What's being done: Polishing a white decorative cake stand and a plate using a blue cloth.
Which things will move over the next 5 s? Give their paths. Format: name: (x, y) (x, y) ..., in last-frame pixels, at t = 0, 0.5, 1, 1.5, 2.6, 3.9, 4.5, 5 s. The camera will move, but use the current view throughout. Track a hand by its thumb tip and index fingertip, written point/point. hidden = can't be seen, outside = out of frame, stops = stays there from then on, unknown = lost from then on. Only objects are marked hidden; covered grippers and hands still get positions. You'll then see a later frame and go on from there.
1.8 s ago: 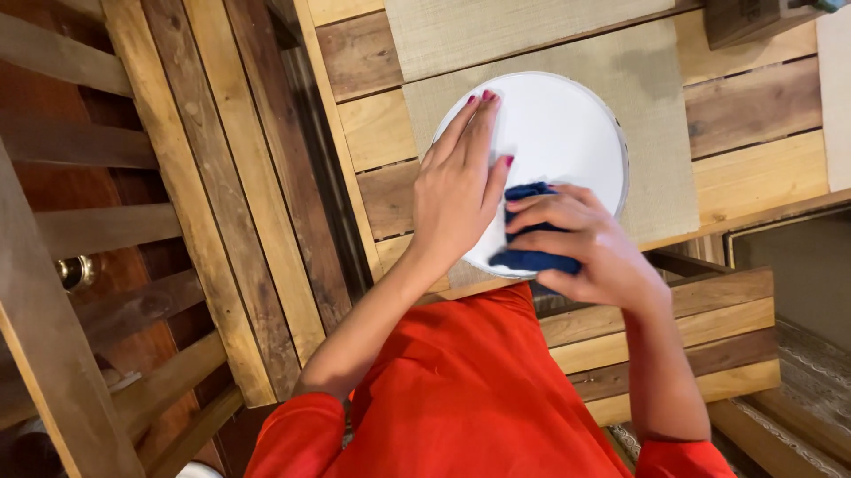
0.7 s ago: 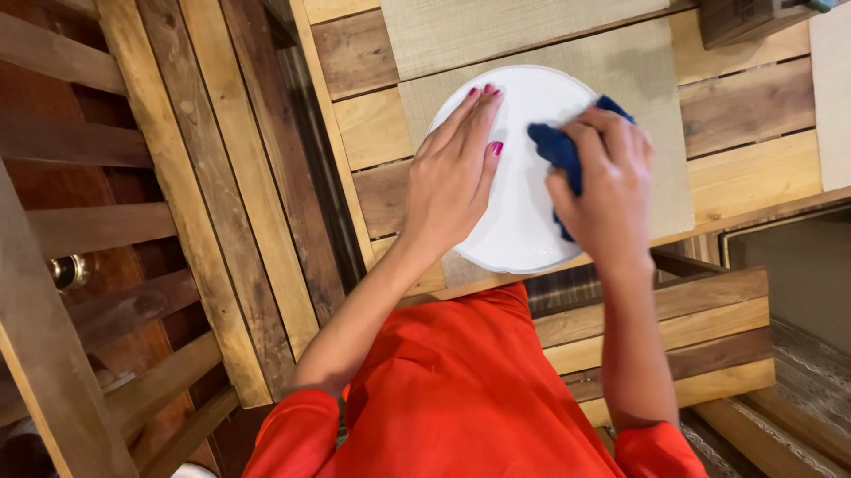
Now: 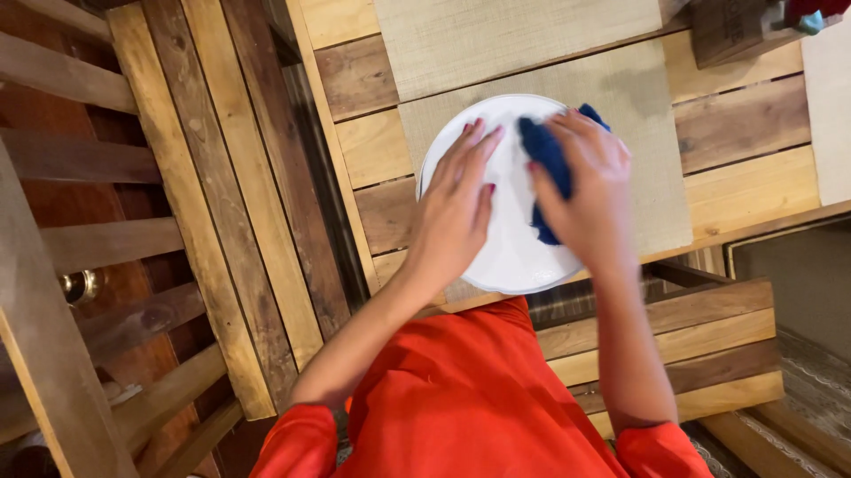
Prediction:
white cake stand: (516, 194) (518, 202) (502, 178) (481, 162) (472, 159) (436, 166) (447, 170) (452, 176)
blue cloth: (551, 166) (661, 217) (593, 226) (575, 195) (571, 161) (509, 247) (539, 211) (561, 195)
left hand: (484, 188)/(497, 129) (551, 229)/(561, 176) (549, 272)/(585, 193) (489, 253)/(568, 198) (526, 261)/(558, 188) (519, 218)/(529, 161) (506, 241)/(543, 189) (510, 245)/(545, 216)
right hand: (534, 168)/(551, 131) (663, 212)/(664, 195) (600, 217)/(600, 205) (587, 178)/(581, 172) (558, 141)/(565, 129) (530, 219)/(531, 208) (559, 178)/(555, 184) (554, 156)/(560, 138)

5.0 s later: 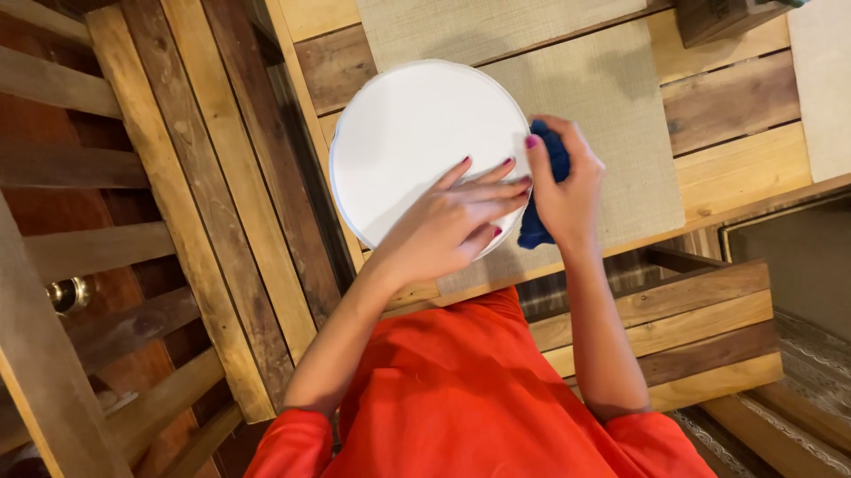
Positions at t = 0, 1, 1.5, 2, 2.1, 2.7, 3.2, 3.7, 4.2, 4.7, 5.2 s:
white cake stand: (431, 162) (406, 176) (408, 139) (402, 133) (403, 134) (427, 147) (427, 154) (427, 154) (433, 140) (433, 140) (459, 142)
blue cloth: (544, 179) (510, 169) (512, 201) (484, 221) (490, 223) (565, 201) (558, 212) (535, 208) (568, 169) (548, 178) (567, 149)
left hand: (494, 232)/(527, 201) (497, 196)/(487, 130) (481, 206)/(506, 150) (475, 201)/(502, 142) (475, 201)/(504, 140) (506, 213)/(524, 175) (565, 234)/(547, 161) (538, 207)/(522, 157) (518, 177)/(503, 98) (520, 174)/(525, 115) (526, 215)/(557, 165)
right hand: (535, 139)/(540, 121) (525, 128)/(510, 119) (535, 154)/(527, 127) (522, 144)/(526, 130) (520, 137)/(513, 147) (587, 134)/(583, 145) (620, 173)/(597, 158) (521, 238)/(585, 157) (570, 189)/(606, 114) (540, 171)/(543, 138) (565, 138)/(569, 110)

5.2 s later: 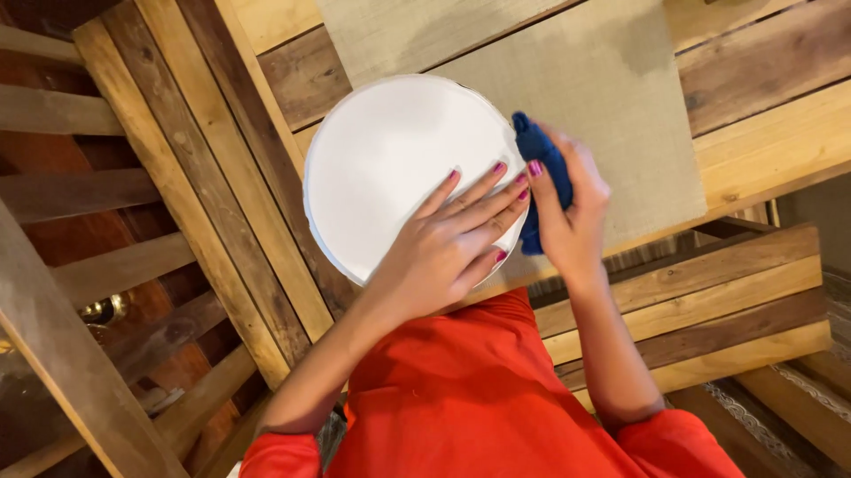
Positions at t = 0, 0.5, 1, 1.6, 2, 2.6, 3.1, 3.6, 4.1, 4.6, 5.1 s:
white cake stand: (415, 185) (405, 187) (390, 196) (383, 191) (382, 193) (377, 192) (377, 176) (381, 180) (381, 179) (382, 135) (381, 128)
blue cloth: (541, 175) (546, 217) (518, 214) (522, 154) (506, 151) (474, 114) (524, 184) (519, 151) (489, 85) (548, 164) (540, 146)
left hand: (498, 254)/(528, 199) (493, 258)/(508, 227) (494, 223)/(494, 164) (474, 186)/(465, 131) (490, 183)/(455, 112) (488, 193)/(464, 126) (487, 188)/(485, 129) (481, 188)/(488, 147) (463, 145)/(398, 92) (488, 184)/(509, 123) (506, 154)/(483, 73)
right hand: (538, 164)/(541, 130) (543, 203)/(550, 168) (510, 203)/(521, 164) (509, 146)/(514, 92) (495, 139)/(480, 108) (458, 96)/(442, 75) (513, 163)/(508, 145) (501, 137)/(493, 118) (464, 63)/(452, 33) (529, 148)/(522, 131) (523, 131)/(516, 106)

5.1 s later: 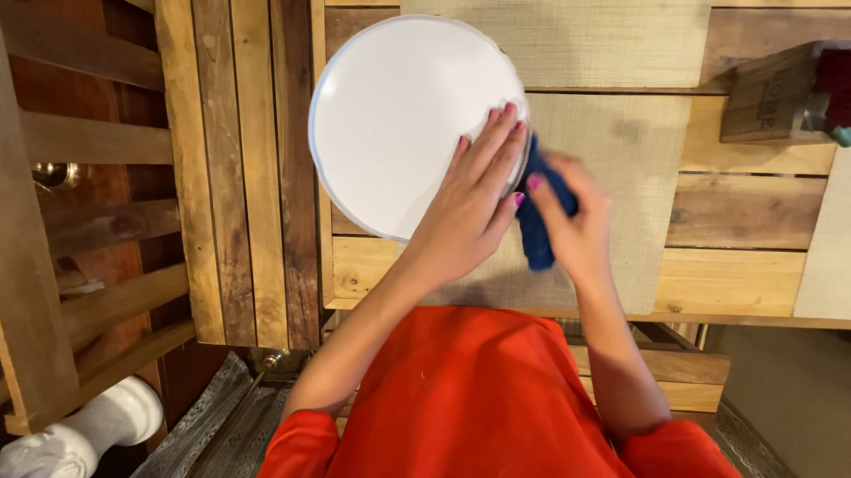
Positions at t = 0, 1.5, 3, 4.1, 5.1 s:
white cake stand: (419, 129) (436, 152) (616, 168) (524, 147) (524, 106)
blue cloth: (543, 202) (559, 225) (535, 205) (507, 197) (571, 112)
left hand: (513, 196)/(524, 122) (521, 213)/(542, 156) (490, 220)/(489, 141) (482, 203)/(491, 166) (549, 146)/(540, 141)
right hand: (533, 183)/(537, 160) (556, 199)/(554, 188) (497, 191)/(512, 176) (487, 188)/(504, 173) (560, 120)/(579, 75)

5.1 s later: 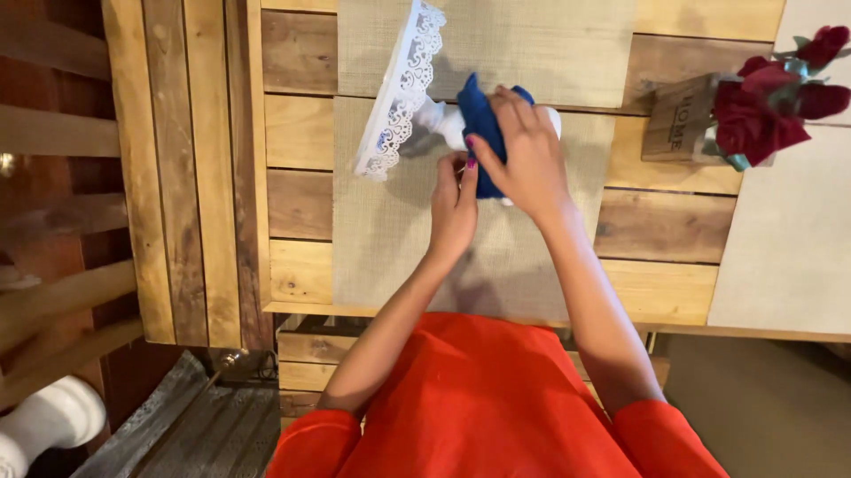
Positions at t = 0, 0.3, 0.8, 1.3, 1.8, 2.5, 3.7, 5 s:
white cake stand: (449, 122) (440, 140) (447, 129) (447, 147) (456, 130) (475, 119) (461, 190) (442, 199)
blue cloth: (485, 133) (487, 169) (496, 130) (496, 159) (527, 147) (546, 179) (553, 195) (466, 183)
left hand: (471, 163)/(467, 157) (452, 156)/(460, 162) (454, 144)/(456, 134) (455, 163)/(449, 150) (481, 156)/(434, 125) (483, 204)/(469, 167) (513, 206)/(517, 180) (493, 263)/(419, 141)
right hand: (475, 139)/(491, 98) (478, 177)/(479, 145) (500, 125)/(500, 91) (457, 135)/(479, 123) (504, 149)/(511, 110) (531, 192)/(537, 145) (541, 192)/(559, 167) (473, 213)/(449, 187)

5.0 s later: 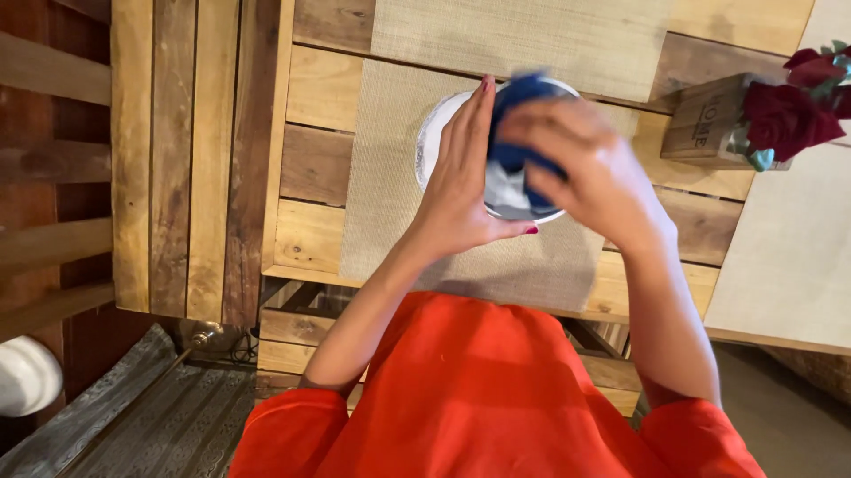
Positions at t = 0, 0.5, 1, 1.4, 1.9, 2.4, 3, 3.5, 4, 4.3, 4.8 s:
white cake stand: (495, 153) (514, 148) (537, 152) (543, 154) (549, 160) (555, 164) (563, 166) (571, 170) (569, 175) (574, 175) (585, 175)
blue cloth: (527, 135) (551, 140) (537, 163) (547, 192) (557, 178) (566, 216) (558, 196) (577, 154) (588, 126) (605, 157) (585, 170)
left hand: (533, 229)/(487, 84) (543, 227)/(513, 78) (544, 234)/(527, 75) (548, 237)/(537, 85) (555, 236)/(540, 90) (548, 245)/(545, 94) (562, 248)/(552, 98) (568, 248)/(563, 106) (571, 255)/(560, 103) (575, 256)/(569, 104) (578, 254)/(580, 107)
right hand: (528, 169)/(509, 137) (535, 159)/(554, 120) (530, 175)/(522, 140) (549, 200)/(540, 176) (546, 209)/(556, 174) (562, 220)/(545, 199) (564, 233)/(543, 212) (539, 207)/(564, 137) (585, 188)/(568, 144) (585, 200)/(597, 157) (578, 177)/(587, 153)

